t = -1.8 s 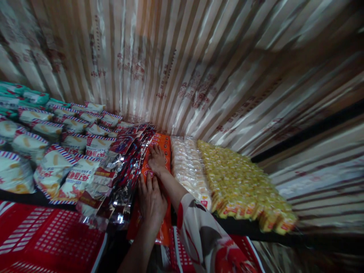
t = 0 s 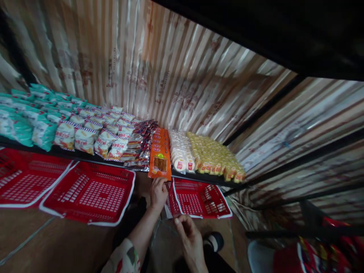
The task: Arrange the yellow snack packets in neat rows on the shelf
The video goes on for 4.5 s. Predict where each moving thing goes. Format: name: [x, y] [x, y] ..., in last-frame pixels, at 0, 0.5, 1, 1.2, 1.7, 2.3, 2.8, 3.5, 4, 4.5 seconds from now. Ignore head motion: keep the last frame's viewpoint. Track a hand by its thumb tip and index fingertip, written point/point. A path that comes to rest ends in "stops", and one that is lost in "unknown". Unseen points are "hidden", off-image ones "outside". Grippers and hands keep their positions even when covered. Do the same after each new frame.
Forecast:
bunch of dark red and silver foil snack packets: [140, 144] [140, 144] [140, 144] [140, 144] [140, 144] [140, 143] [143, 148] [143, 150] stops
left hand: [161, 186]/[168, 181] [148, 214]/[157, 211] [115, 218]/[124, 216] [92, 217]/[102, 216] [50, 192]/[61, 188] [123, 141]/[128, 139] [142, 128]/[142, 126] [146, 129]/[144, 128] [152, 132]/[148, 130] [151, 133]/[147, 128]
right hand: [176, 220]/[177, 225] [165, 272]/outside outside [131, 250]/[129, 253] [100, 174]/[102, 179] [150, 136]/[151, 134] [155, 133]/[155, 134] [155, 135]/[152, 137] [156, 137]/[153, 137] unknown

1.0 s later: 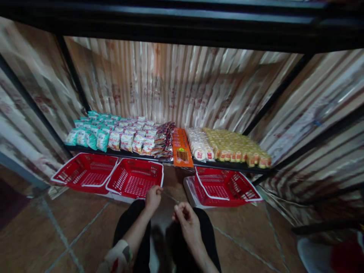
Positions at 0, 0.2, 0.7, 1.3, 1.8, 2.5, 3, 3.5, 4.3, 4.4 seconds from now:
bunch of dark red and silver foil snack packets: [164, 142] [164, 142] [164, 142] [164, 141] [166, 146] [166, 148] [169, 149] stops
left hand: [156, 192]/[163, 191] [141, 192]/[148, 192] [116, 174]/[120, 173] [153, 139]/[156, 138] [164, 130]/[164, 128] [167, 130]/[165, 130] [172, 132]/[168, 131] [172, 133]/[168, 130] [172, 135]/[171, 131] [172, 135]/[172, 131]
right hand: [176, 206]/[179, 213] [175, 192]/[173, 199] [147, 156]/[147, 161] [172, 134]/[172, 133] [175, 133]/[175, 133] [175, 134]/[172, 136] [176, 135]/[173, 136] unknown

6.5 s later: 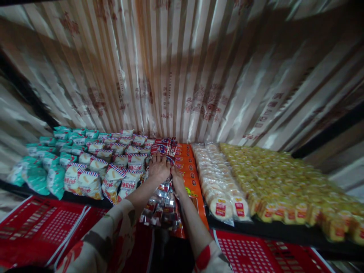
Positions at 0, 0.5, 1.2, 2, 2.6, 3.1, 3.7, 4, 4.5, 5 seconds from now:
left hand: [167, 162]/[165, 156] [166, 160]/[164, 154] [164, 160]/[165, 155] [151, 165]/[155, 163] [155, 157]/[152, 153] [158, 158]/[157, 154] [156, 159]/[158, 156] [156, 160]/[159, 159] [159, 160]/[158, 155] [157, 161]/[157, 158]
right hand: [172, 165]/[169, 164] [173, 166]/[176, 160] [164, 171]/[166, 159] [159, 176]/[156, 166] [161, 176]/[158, 167] [160, 174]/[167, 162] [159, 173]/[173, 159] [157, 175]/[167, 160] stops

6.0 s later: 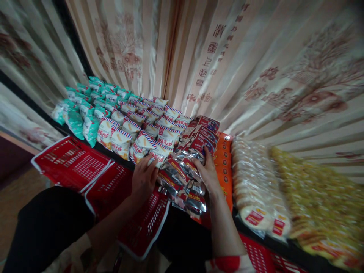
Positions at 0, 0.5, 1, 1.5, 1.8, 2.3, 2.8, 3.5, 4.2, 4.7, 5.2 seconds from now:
left hand: [156, 169]/[158, 160] [155, 165]/[153, 154] [154, 162]/[151, 151] [157, 161]/[154, 150] [158, 160]/[156, 150] [141, 178]/[145, 168] [147, 171]/[152, 162] [139, 169]/[141, 159] [130, 169]/[135, 160] [125, 176]/[132, 168] [114, 178]/[120, 170]

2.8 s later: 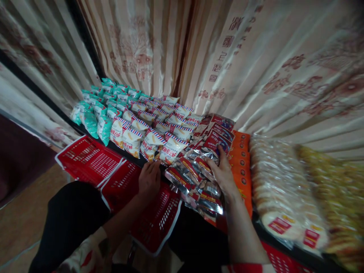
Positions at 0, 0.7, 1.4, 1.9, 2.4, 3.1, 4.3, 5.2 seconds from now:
left hand: [159, 170]/[163, 161] [150, 167]/[152, 157] [141, 168]/[146, 159] [137, 174]/[143, 166] [126, 176]/[132, 168] [122, 170]/[128, 162] [112, 151]/[119, 145] [108, 144]/[111, 136]
right hand: [207, 158]/[219, 146] [206, 157]/[218, 146] [206, 157]/[218, 145] [205, 157]/[221, 145] [204, 156]/[223, 143] [219, 157]/[232, 149] [142, 153]/[148, 147] [125, 156]/[117, 143]

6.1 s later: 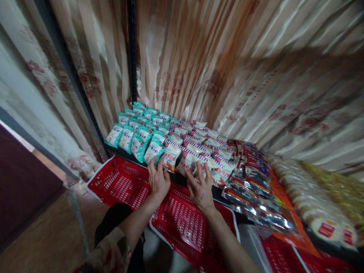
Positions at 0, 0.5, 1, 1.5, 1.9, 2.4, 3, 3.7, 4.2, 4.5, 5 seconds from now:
left hand: [163, 171]/[164, 159] [154, 181]/[154, 171] [150, 203]/[154, 192] [134, 189]/[142, 178] [134, 167]/[144, 158] [131, 159]/[140, 148] [136, 160]/[144, 149] [135, 159]/[143, 150] stops
right hand: [191, 181]/[185, 169] [182, 200]/[176, 187] [174, 232]/[164, 214] [157, 206]/[151, 190] [154, 174]/[152, 158] [152, 165]/[150, 152] [151, 165]/[147, 153] [144, 153]/[143, 143] [148, 159]/[145, 148] [150, 160]/[147, 150] [152, 168]/[148, 158]

